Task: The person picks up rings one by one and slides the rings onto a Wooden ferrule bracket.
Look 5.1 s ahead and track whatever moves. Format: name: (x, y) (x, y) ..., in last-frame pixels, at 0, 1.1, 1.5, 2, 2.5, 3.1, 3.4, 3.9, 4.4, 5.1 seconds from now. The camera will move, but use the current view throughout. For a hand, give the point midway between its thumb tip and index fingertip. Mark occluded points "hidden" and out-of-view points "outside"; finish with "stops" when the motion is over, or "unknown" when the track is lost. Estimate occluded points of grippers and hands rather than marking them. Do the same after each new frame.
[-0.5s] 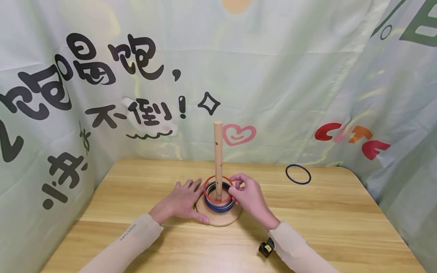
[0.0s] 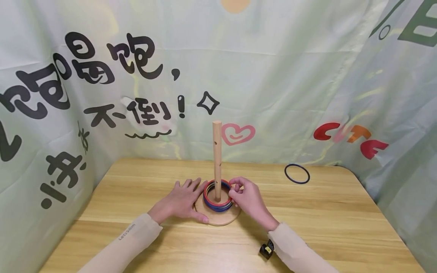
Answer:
blue plastic ring: (297, 174) (297, 174) (298, 174) (300, 178) (298, 179) (275, 187) (266, 196) (248, 192) (241, 164) (223, 136)
right hand: (234, 189) (287, 182) (303, 182) (300, 187) (300, 186) (285, 189) (277, 194) (266, 186) (262, 158) (244, 132)

